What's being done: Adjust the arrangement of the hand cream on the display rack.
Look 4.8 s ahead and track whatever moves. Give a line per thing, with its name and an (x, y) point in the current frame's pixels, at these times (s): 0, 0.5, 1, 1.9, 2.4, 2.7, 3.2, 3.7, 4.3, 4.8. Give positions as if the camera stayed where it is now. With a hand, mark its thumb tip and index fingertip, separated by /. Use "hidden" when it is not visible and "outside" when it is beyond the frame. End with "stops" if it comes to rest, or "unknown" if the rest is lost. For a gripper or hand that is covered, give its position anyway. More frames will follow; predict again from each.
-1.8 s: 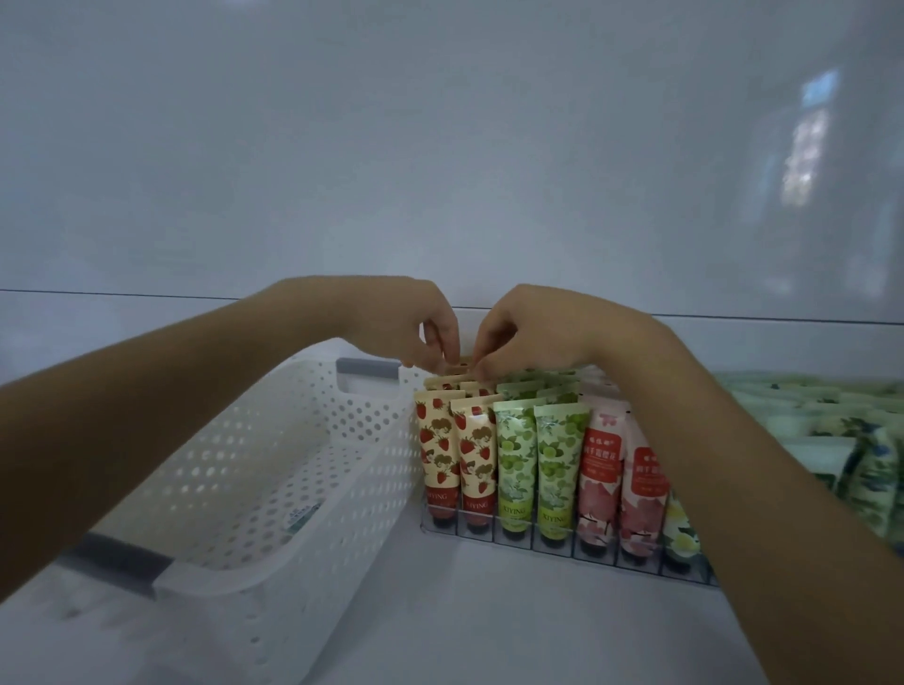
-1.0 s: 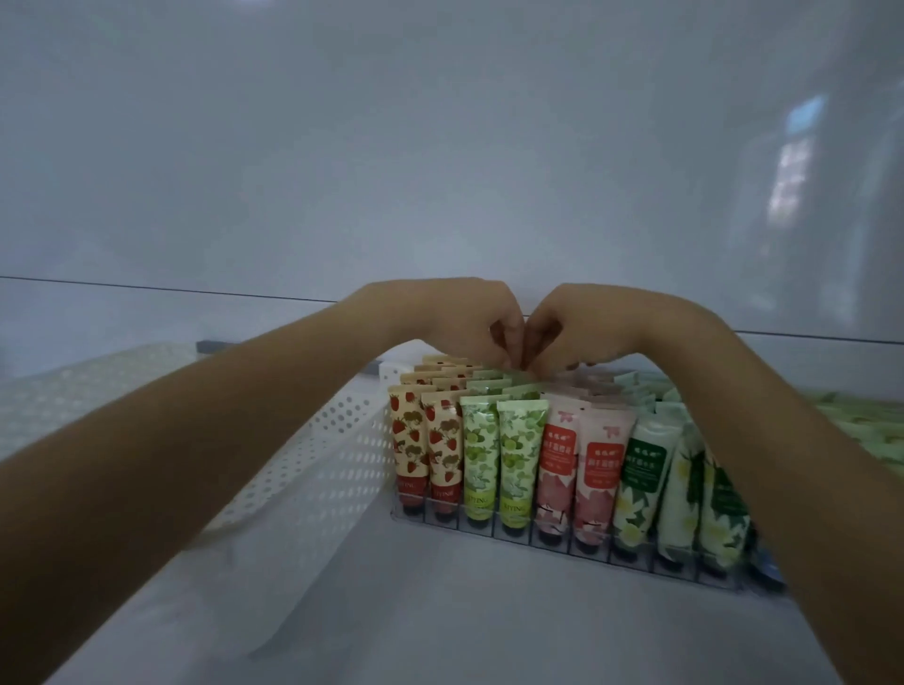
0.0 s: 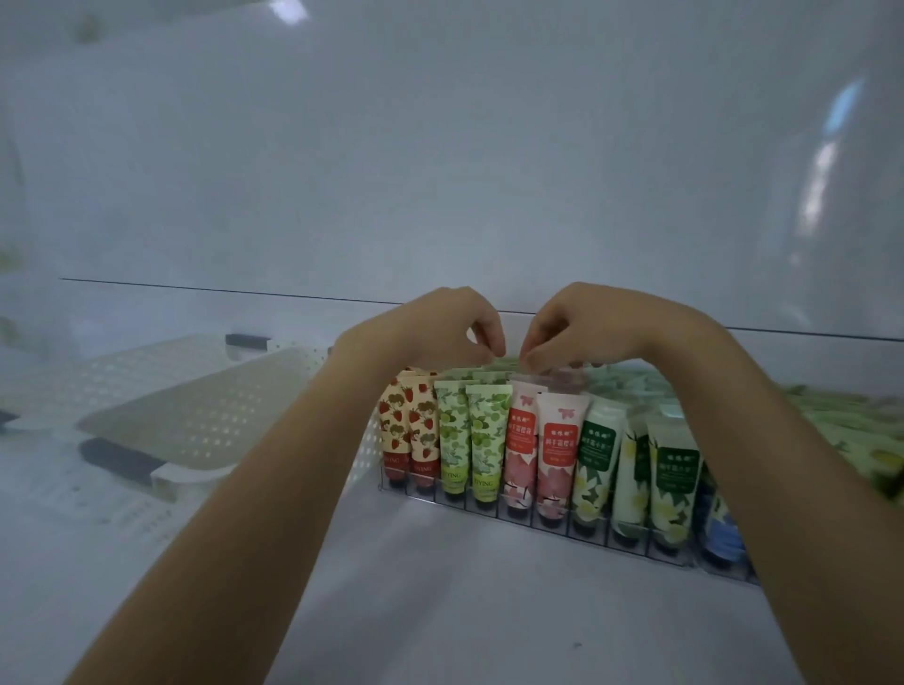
left hand: (490, 349)/(502, 354) (504, 383)/(508, 385) (499, 380)/(512, 384) (494, 342)/(515, 354) (491, 363)/(510, 377) (519, 357)/(539, 372) (490, 327)/(516, 340) (491, 344)/(510, 363) (498, 346)/(519, 365) (500, 334)/(529, 338)
right hand: (516, 367)/(520, 371) (526, 381)/(516, 382) (509, 384)/(508, 387) (523, 356)/(518, 359) (524, 371)/(512, 378) (542, 388)/(545, 384) (539, 342)/(534, 343) (529, 360)/(520, 365) (541, 352)/(534, 354) (549, 345)/(548, 354)

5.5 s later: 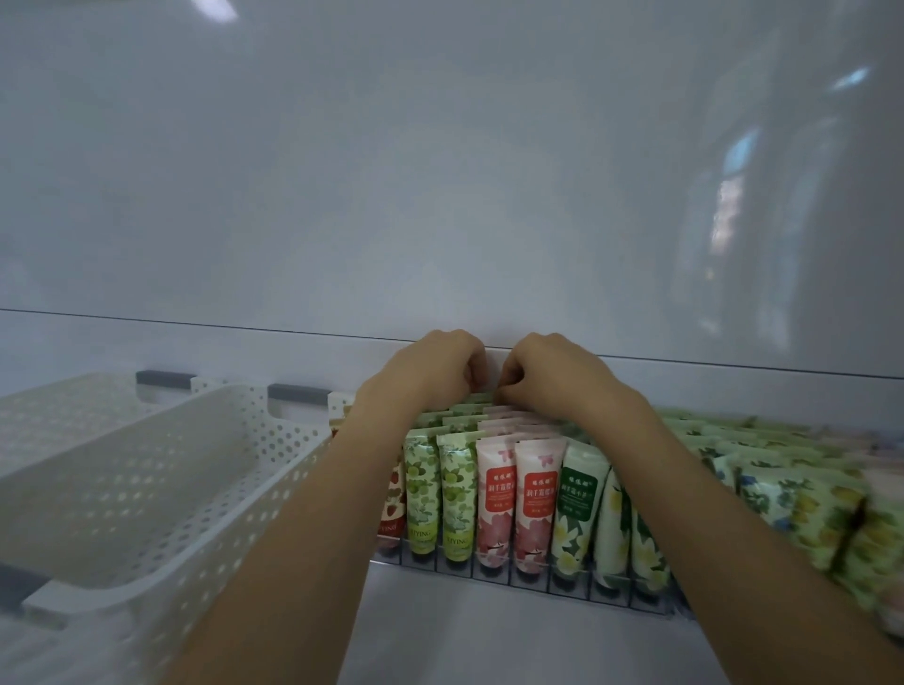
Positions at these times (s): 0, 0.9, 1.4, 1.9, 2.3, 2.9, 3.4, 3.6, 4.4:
left hand: (456, 378)/(482, 387) (494, 379)/(512, 380) (489, 385)/(514, 384) (495, 386)/(517, 383) (533, 382)/(550, 384) (534, 390)/(548, 390) (540, 391)/(553, 390) (536, 391)/(551, 389) (534, 399)/(547, 406)
right hand: (496, 387)/(496, 391) (544, 398)/(523, 398) (539, 391)/(523, 394) (560, 380)/(524, 400) (569, 390)/(553, 389) (555, 396)/(563, 396) (595, 406)/(584, 393) (594, 407)/(585, 392) (565, 412)/(557, 412)

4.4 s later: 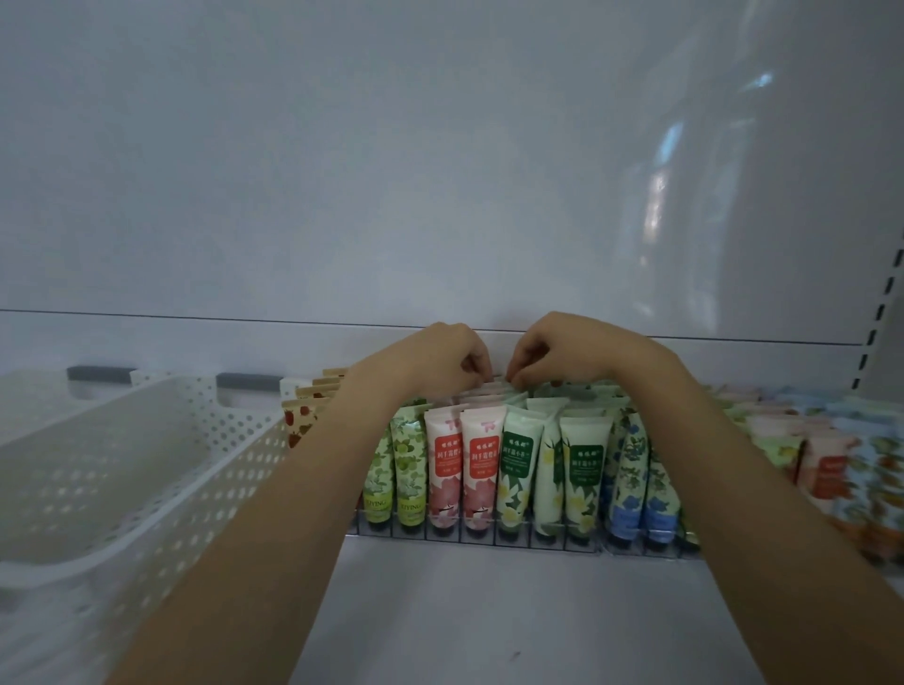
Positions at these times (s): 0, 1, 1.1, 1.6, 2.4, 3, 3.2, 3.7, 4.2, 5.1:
left hand: (479, 374)/(492, 380) (486, 394)/(496, 395) (490, 385)/(497, 387) (491, 408)/(494, 404) (524, 406)/(521, 413) (546, 394)/(542, 398) (547, 406)/(538, 411) (514, 382)/(527, 389) (521, 383)/(539, 396) (497, 369)/(519, 379)
right hand: (507, 384)/(500, 384) (507, 399)/(504, 399) (508, 386)/(503, 384) (521, 409)/(520, 403) (539, 429)/(539, 420) (576, 424)/(575, 411) (575, 425)/(573, 415) (532, 406)/(544, 402) (570, 408)/(570, 402) (529, 391)/(529, 380)

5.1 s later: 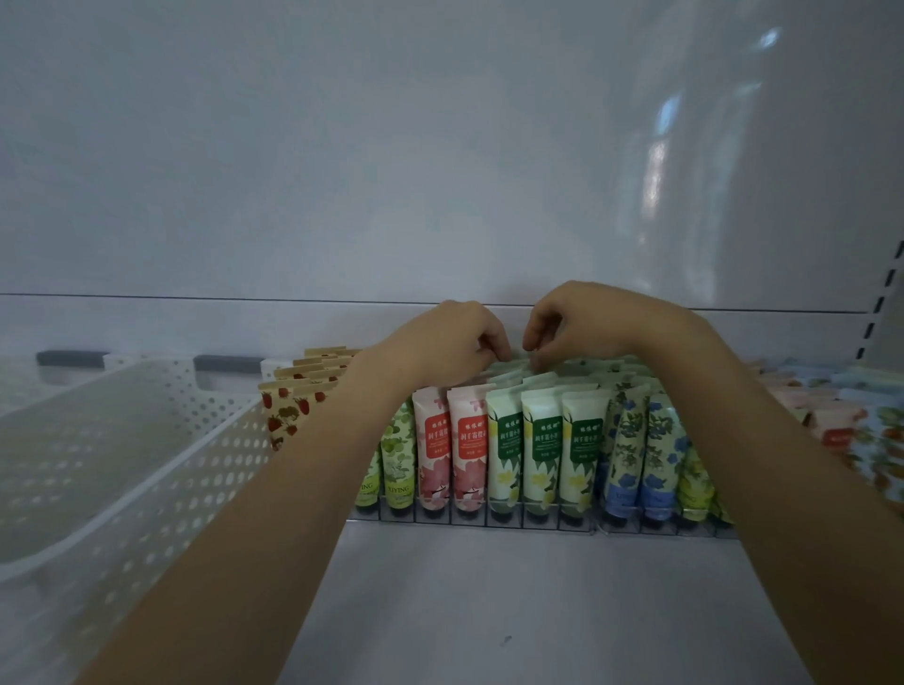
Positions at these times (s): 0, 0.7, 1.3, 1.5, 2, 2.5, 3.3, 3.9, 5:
left hand: (487, 345)/(511, 355) (494, 334)/(527, 346) (483, 319)/(514, 325) (508, 324)/(533, 328) (502, 344)/(532, 344) (491, 338)/(511, 337) (493, 330)/(507, 336) (490, 350)/(507, 347) (475, 357)/(468, 359)
right hand: (521, 367)/(521, 356) (554, 371)/(557, 362) (574, 326)/(563, 321) (561, 351)/(550, 345) (559, 353)/(539, 351) (562, 341)/(548, 346) (614, 337)/(610, 342) (563, 318)/(549, 324) (568, 326)/(558, 330)

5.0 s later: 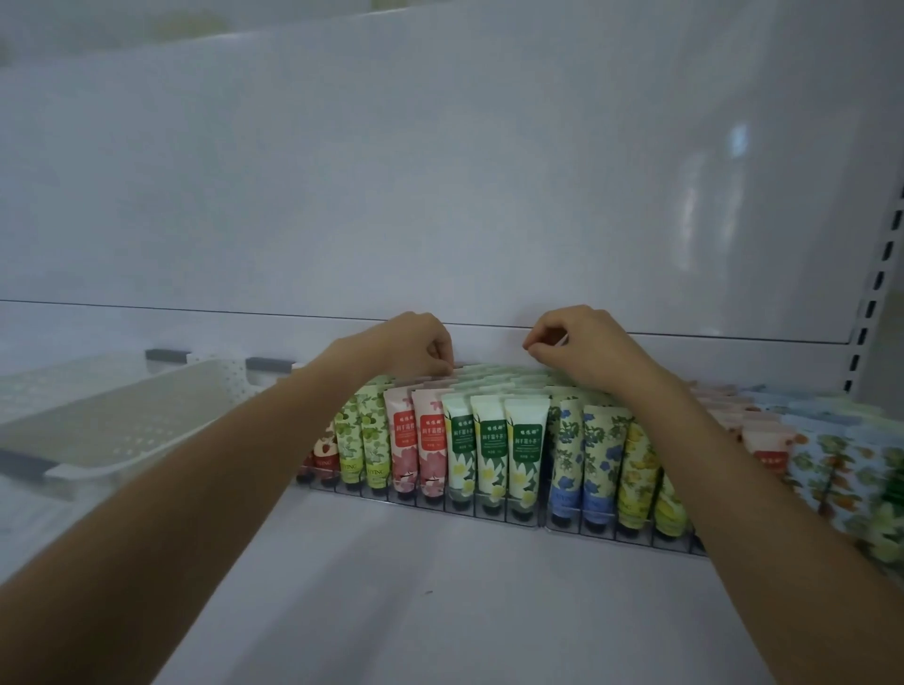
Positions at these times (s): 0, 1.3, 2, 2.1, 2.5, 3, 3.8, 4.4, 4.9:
pink hand cream tube: (403, 441) (403, 441) (403, 441) (403, 441) (398, 438) (401, 409) stops
left hand: (454, 368)/(449, 370) (414, 375)/(422, 376) (412, 370)/(421, 371) (413, 361)/(420, 366) (410, 389)/(418, 388) (411, 360)/(417, 364) (429, 350)/(437, 356) (578, 378)/(575, 384) (579, 401)/(581, 397)
right hand: (529, 345)/(520, 348) (445, 377)/(432, 386) (431, 376)/(424, 383) (427, 367)/(421, 371) (425, 386)/(416, 392) (435, 369)/(431, 372) (472, 337)/(461, 338) (587, 386)/(580, 384) (597, 415)/(591, 407)

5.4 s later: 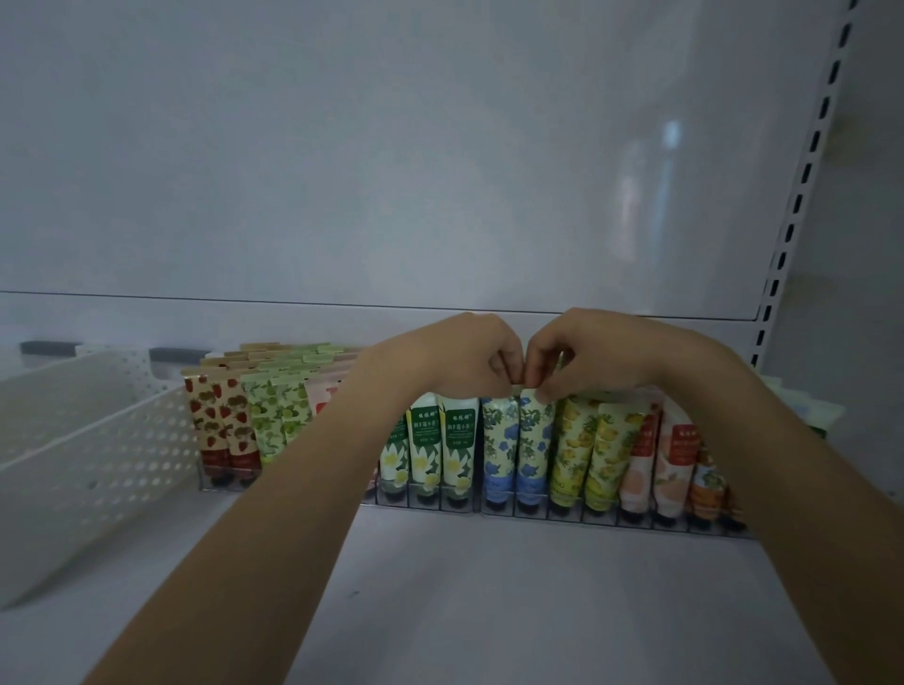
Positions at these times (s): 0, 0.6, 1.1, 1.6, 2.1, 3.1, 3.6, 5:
left hand: (509, 381)/(521, 381) (491, 355)/(505, 363) (469, 361)/(483, 361) (481, 352)/(492, 356) (491, 362)/(512, 371) (494, 355)/(513, 357) (492, 343)/(516, 349) (483, 336)/(508, 343)
right hand: (525, 395)/(523, 390) (520, 358)/(516, 361) (497, 369)/(484, 367) (511, 351)/(497, 352) (531, 373)/(523, 376) (530, 356)/(516, 363) (529, 359)/(516, 364) (528, 354)/(507, 358)

